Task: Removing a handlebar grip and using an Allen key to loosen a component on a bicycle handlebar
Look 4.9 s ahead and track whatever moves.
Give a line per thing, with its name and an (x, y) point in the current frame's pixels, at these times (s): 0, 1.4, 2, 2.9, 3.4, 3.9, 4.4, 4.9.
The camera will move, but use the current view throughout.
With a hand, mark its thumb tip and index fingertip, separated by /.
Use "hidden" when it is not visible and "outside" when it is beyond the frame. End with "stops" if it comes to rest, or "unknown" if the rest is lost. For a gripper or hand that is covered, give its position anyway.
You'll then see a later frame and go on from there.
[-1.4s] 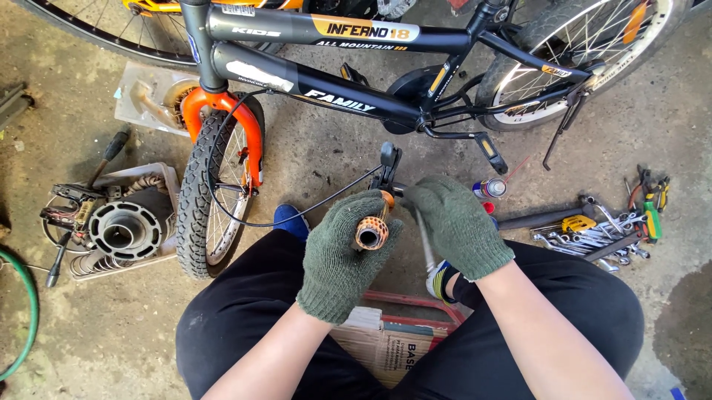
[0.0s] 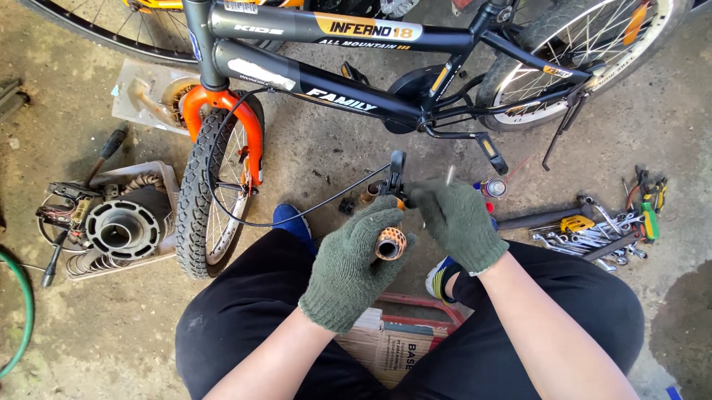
long silver Allen key: (443, 187) (436, 225) (421, 235) (454, 154) (429, 160) (446, 157) (451, 199) (411, 242)
left hand: (405, 243)/(401, 205) (406, 233)/(392, 200) (404, 240)/(401, 202) (411, 255)/(407, 218) (408, 264)/(409, 230) (408, 244)/(405, 206) (397, 226)/(392, 189) (399, 238)/(396, 199)
right hand: (413, 201)/(413, 183) (425, 202)/(414, 184) (427, 208)/(414, 186) (427, 191)/(420, 195) (425, 162)/(420, 194) (426, 177)/(423, 190) (414, 196)/(412, 185) (421, 211)/(407, 185)

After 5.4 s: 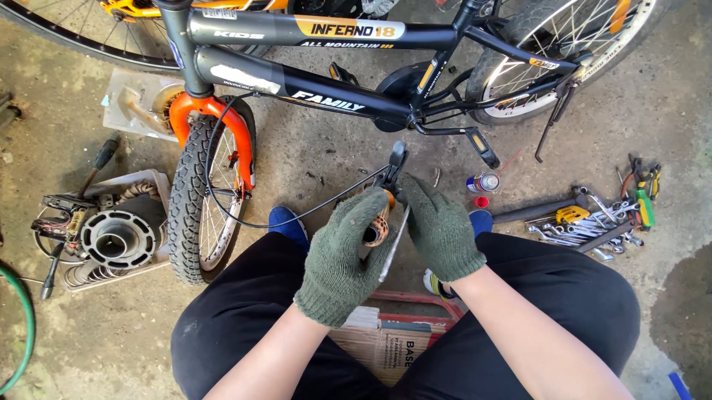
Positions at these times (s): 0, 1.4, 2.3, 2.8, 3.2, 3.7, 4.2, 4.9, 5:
black handlebar with orange grip and brake lever: (384, 203) (390, 213) (391, 210) (390, 208) (387, 209) (392, 217) (411, 232) (396, 232) (399, 233)
long silver Allen key: (396, 239) (412, 204) (412, 206) (414, 198) (412, 198) (423, 195) (450, 144) (420, 153) (419, 204)
left hand: (396, 230)/(387, 191) (404, 253)/(401, 223) (409, 243)/(400, 220) (407, 239)/(397, 216) (406, 237)/(393, 225) (423, 253)/(407, 233) (422, 280)/(420, 256) (411, 281)/(406, 257) (410, 291)/(411, 265)
right hand: (409, 209)/(400, 180) (410, 203)/(404, 188) (402, 213)/(391, 184) (414, 202)/(411, 178) (405, 203)/(401, 187) (411, 193)/(412, 176) (437, 137)/(458, 92) (405, 144)/(408, 130) (399, 150)/(401, 142)

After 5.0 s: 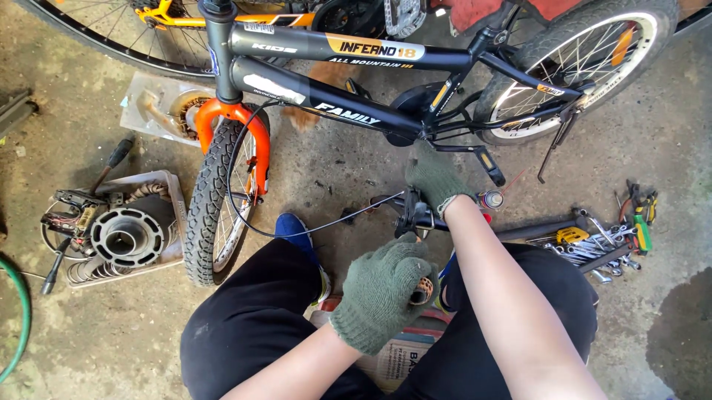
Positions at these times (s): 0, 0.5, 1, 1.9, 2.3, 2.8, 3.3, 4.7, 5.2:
black handlebar with orange grip and brake lever: (416, 240) (419, 234) (410, 224) (410, 226) (404, 219) (401, 222) (399, 220) (405, 222) (404, 224)
long silver Allen key: (429, 217) (427, 231) (428, 197) (458, 163) (476, 166) (454, 170) (455, 184) (420, 259) (432, 236)
left hand: (424, 296)/(427, 270) (429, 282)/(431, 258) (428, 257)/(417, 241) (432, 249)/(416, 233) (423, 241)/(405, 220) (415, 237)/(404, 222) (416, 237)/(396, 221) (424, 256)/(414, 226) (421, 251)/(411, 232)
right hand: (413, 165)/(414, 157) (423, 178)/(415, 185) (424, 174)/(436, 165) (440, 185)/(441, 179) (449, 197)/(443, 183) (435, 197)/(423, 190) (431, 213)/(419, 194) (402, 234)/(413, 212) (413, 225)/(419, 218)

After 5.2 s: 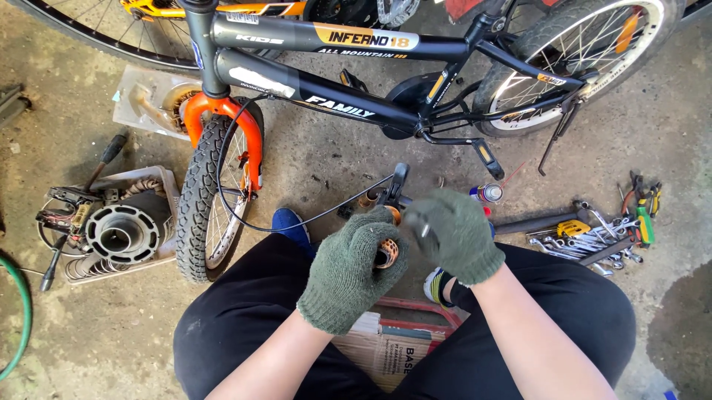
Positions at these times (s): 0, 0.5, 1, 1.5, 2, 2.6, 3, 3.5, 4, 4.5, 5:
black handlebar with orange grip and brake lever: (390, 219) (392, 222) (399, 234) (408, 233) (394, 222) (388, 214) (383, 209) (380, 203) (366, 194) (366, 195) (379, 205)
long silver Allen key: (424, 229) (434, 152) (426, 204) (428, 225) (417, 205) (410, 198) (450, 167) (453, 156) (448, 186) (416, 201) (395, 222)
left hand: (409, 247)/(398, 228) (407, 259)/(399, 242) (420, 275)/(412, 262) (420, 279)/(418, 262) (414, 247)/(404, 236) (412, 233)/(398, 224) (402, 228)/(387, 220) (402, 221)/(380, 194) (374, 220)/(356, 194) (390, 230)/(363, 195) (399, 233)/(374, 198)
right hand: (404, 218)/(410, 211) (431, 155)/(420, 173) (422, 140)/(424, 138) (410, 179)/(413, 182) (399, 180)/(403, 175) (410, 179)/(415, 165) (433, 176)/(432, 171) (414, 199)/(416, 177) (399, 203)/(405, 186) (399, 210)/(394, 190) (404, 214)/(397, 192)

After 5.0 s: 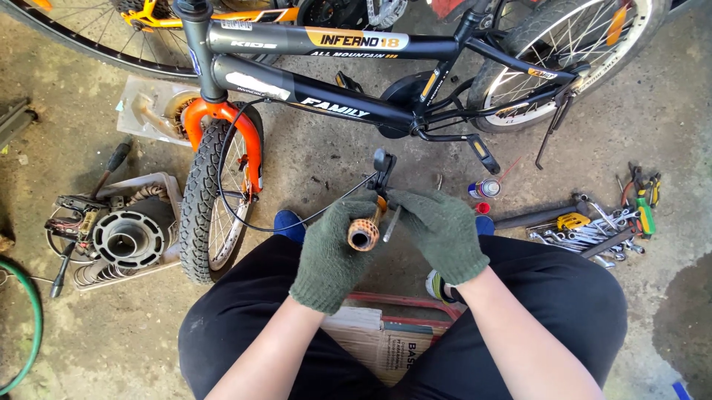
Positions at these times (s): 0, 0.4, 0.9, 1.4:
black handlebar with orange grip and brake lever: (376, 204) (375, 209) (379, 211) (388, 226)
long silver Allen key: (393, 221) (397, 225) (397, 232) (425, 155)
left hand: (396, 231)/(371, 198) (410, 237)/(391, 216) (408, 235)/(390, 218) (415, 255)/(396, 234)
right hand: (401, 213)/(393, 191) (392, 226)/(392, 192) (398, 223)/(389, 194) (420, 171)/(414, 174)

